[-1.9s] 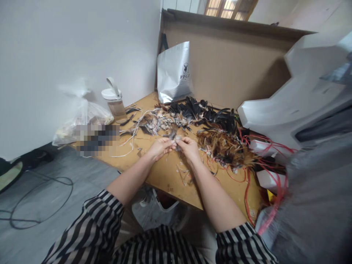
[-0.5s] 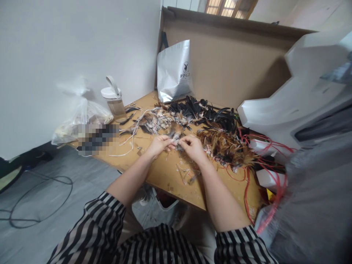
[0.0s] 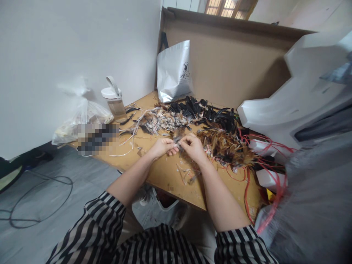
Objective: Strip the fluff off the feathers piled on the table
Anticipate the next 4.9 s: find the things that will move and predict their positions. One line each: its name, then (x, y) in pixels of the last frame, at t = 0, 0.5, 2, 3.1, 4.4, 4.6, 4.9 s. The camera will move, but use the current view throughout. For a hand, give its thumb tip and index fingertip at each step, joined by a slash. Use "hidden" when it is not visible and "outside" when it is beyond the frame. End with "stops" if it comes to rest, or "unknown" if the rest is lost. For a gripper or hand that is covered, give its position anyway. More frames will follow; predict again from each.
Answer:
bunch of brown feathers: (178, 136) (176, 132) (168, 129) (166, 126) (174, 134) (171, 129) (171, 130)
left hand: (178, 145)/(177, 148) (176, 141)/(176, 143) (170, 137)/(171, 136) (167, 135)/(169, 135) (174, 142)/(175, 142) (170, 138)/(172, 138) (171, 138)/(172, 139)
right hand: (181, 142)/(181, 144) (178, 139)/(177, 140) (172, 148)/(169, 145) (189, 140)/(188, 140) (181, 138)/(182, 140) (182, 138)/(184, 140) (174, 145)/(176, 146)

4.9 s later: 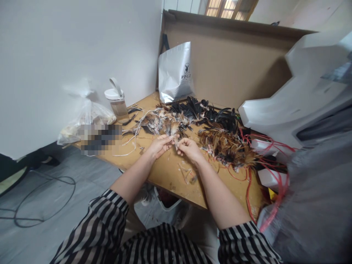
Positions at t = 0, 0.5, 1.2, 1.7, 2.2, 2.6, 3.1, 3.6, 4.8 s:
left hand: (173, 138)/(173, 139) (171, 137)/(170, 137) (174, 140)/(176, 140) (177, 141)/(178, 142) (179, 143)/(178, 144) (179, 143)/(179, 145) (170, 134)/(171, 135) (171, 135)/(171, 136) (178, 141)/(176, 142)
right hand: (176, 145)/(178, 146) (183, 149)/(180, 153) (183, 138)/(184, 140) (180, 137)/(181, 139) (179, 138)/(180, 140) (179, 139)/(180, 140) (188, 140)/(187, 141) (184, 143)/(184, 144) (177, 141)/(181, 141)

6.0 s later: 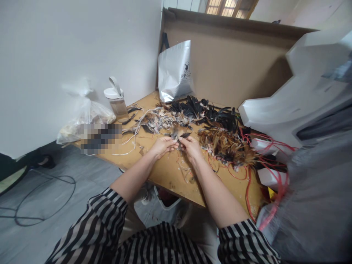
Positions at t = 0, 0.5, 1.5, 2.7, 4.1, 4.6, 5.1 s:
bunch of brown feathers: (177, 133) (175, 131) (171, 128) (172, 132) (164, 126) (173, 132) (175, 131)
left hand: (177, 142)/(177, 143) (175, 139)/(175, 141) (171, 136)/(172, 137) (176, 141)/(177, 142) (169, 134)/(169, 135) (175, 140)/(176, 140) (176, 140)/(176, 142)
right hand: (179, 138)/(181, 140) (180, 139)/(180, 139) (182, 140)/(183, 141) (179, 138)/(180, 140) (178, 152)/(179, 155) (180, 137)/(180, 139) (178, 138)/(178, 138)

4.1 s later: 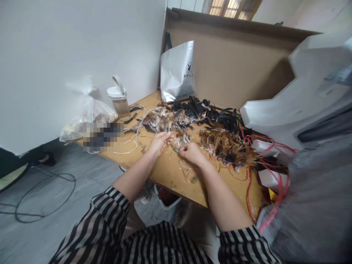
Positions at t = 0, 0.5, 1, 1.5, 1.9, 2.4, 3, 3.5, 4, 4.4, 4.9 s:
bunch of brown feathers: (166, 125) (175, 132) (177, 131) (178, 131) (179, 131) (172, 128) (172, 128) (176, 132) (178, 132) stops
left hand: (171, 133)/(171, 135) (177, 139)/(178, 140) (178, 140)/(178, 142) (180, 141)/(180, 143) (179, 141)/(178, 142) (174, 136)/(174, 138) (175, 137)/(175, 138) (177, 139)/(178, 141) stops
right hand: (180, 152)/(181, 155) (182, 137)/(182, 139) (180, 138)/(180, 138) (182, 137)/(182, 140) (182, 137)/(182, 139) (189, 144)/(189, 146) (187, 139)/(187, 141) (181, 139)/(179, 140) (180, 140)/(180, 141) (181, 138)/(183, 140) (184, 137)/(183, 139)

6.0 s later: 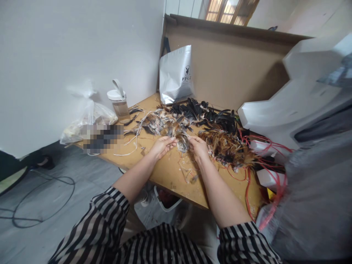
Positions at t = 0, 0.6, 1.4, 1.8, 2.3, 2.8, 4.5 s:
bunch of brown feathers: (173, 130) (171, 130) (175, 132) (177, 133) (178, 134) (180, 133) (184, 136)
left hand: (175, 139)/(176, 140) (175, 138)/(174, 140) (178, 141)/(178, 142) (178, 141)/(178, 143) (180, 142)/(178, 145) (181, 144)/(180, 145) (181, 146)/(181, 150)
right hand: (188, 137)/(188, 139) (179, 146)/(178, 146) (181, 141)/(182, 143) (180, 139)/(180, 139) (181, 139)/(181, 143) (181, 140)/(183, 144) (180, 143)/(181, 147)

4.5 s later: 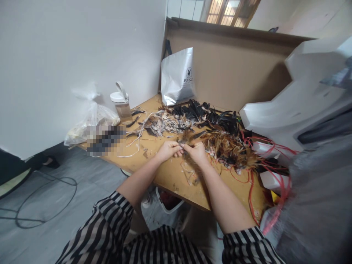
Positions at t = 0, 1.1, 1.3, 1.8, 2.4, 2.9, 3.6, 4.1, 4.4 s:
bunch of brown feathers: (186, 138) (178, 131) (178, 130) (167, 126) (170, 129) (179, 134) (175, 131) (176, 131) (178, 133)
left hand: (183, 148)/(183, 151) (179, 139)/(180, 142) (179, 141)/(180, 143) (171, 135)/(172, 135) (174, 138)/(176, 138) (180, 141)/(180, 144) stops
right hand: (182, 145)/(183, 148) (179, 146)/(176, 144) (179, 146)/(176, 144) (191, 143)/(190, 144) (186, 140)/(185, 142) (183, 140)/(183, 141) (186, 140)/(185, 141) (189, 139)/(189, 141) (189, 142)/(189, 144)

